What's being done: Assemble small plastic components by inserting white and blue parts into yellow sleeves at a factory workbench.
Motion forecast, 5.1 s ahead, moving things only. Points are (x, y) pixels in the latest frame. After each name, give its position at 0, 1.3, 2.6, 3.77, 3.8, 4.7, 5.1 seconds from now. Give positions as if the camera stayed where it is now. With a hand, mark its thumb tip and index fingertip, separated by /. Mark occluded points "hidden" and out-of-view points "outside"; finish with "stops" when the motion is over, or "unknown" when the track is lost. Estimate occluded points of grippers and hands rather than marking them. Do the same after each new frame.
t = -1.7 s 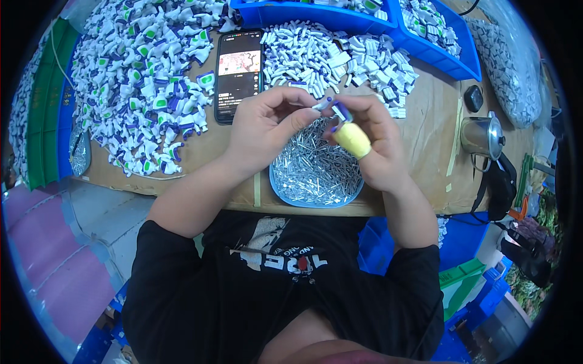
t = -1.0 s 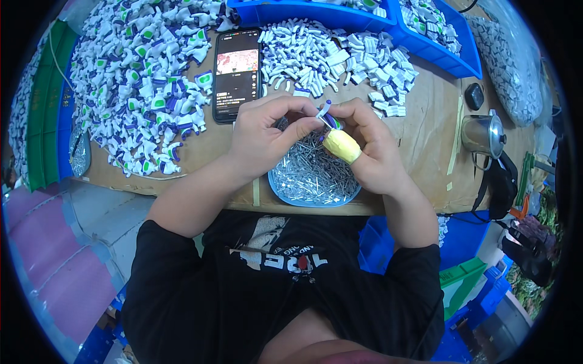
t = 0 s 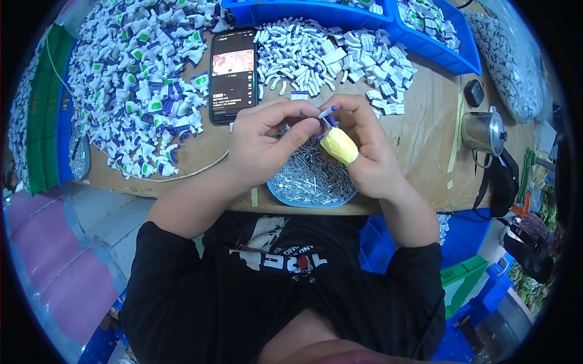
white, purple and green plastic toy body: (326, 125) (324, 132) (334, 129) (324, 162) (324, 162) (335, 151) (333, 142)
small white ribbed plastic part with purple tip: (326, 113) (309, 109) (314, 129) (310, 163) (310, 163) (322, 152) (312, 138)
left hand: (313, 127)/(317, 111) (302, 118)/(311, 100) (305, 124)/(314, 123) (309, 153)/(290, 170) (308, 154)/(290, 170) (318, 142)/(315, 160) (315, 149)/(310, 134)
right hand: (328, 144)/(323, 109) (335, 144)/(329, 120) (321, 157)/(330, 110) (314, 193)/(314, 148) (315, 192)/(314, 148) (307, 180)/(321, 136) (316, 160)/(327, 127)

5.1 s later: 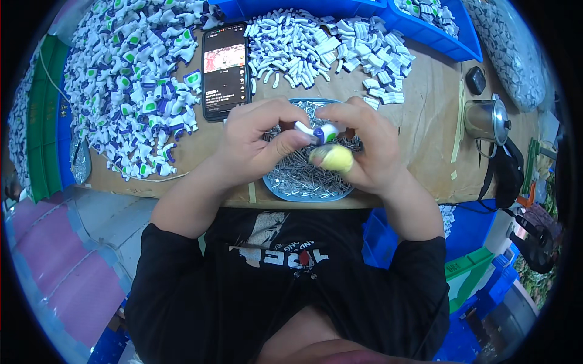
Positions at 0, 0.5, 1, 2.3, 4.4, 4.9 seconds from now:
left hand: (310, 142)/(305, 126) (306, 142)/(300, 125) (305, 123)/(313, 135) (189, 56)/(189, 45) (308, 115)/(304, 97) (311, 124)/(308, 109)
right hand: (312, 153)/(321, 118) (324, 143)/(320, 123) (306, 144)/(315, 116) (451, 96)/(433, 34) (333, 129)/(333, 119) (328, 129)/(329, 119)

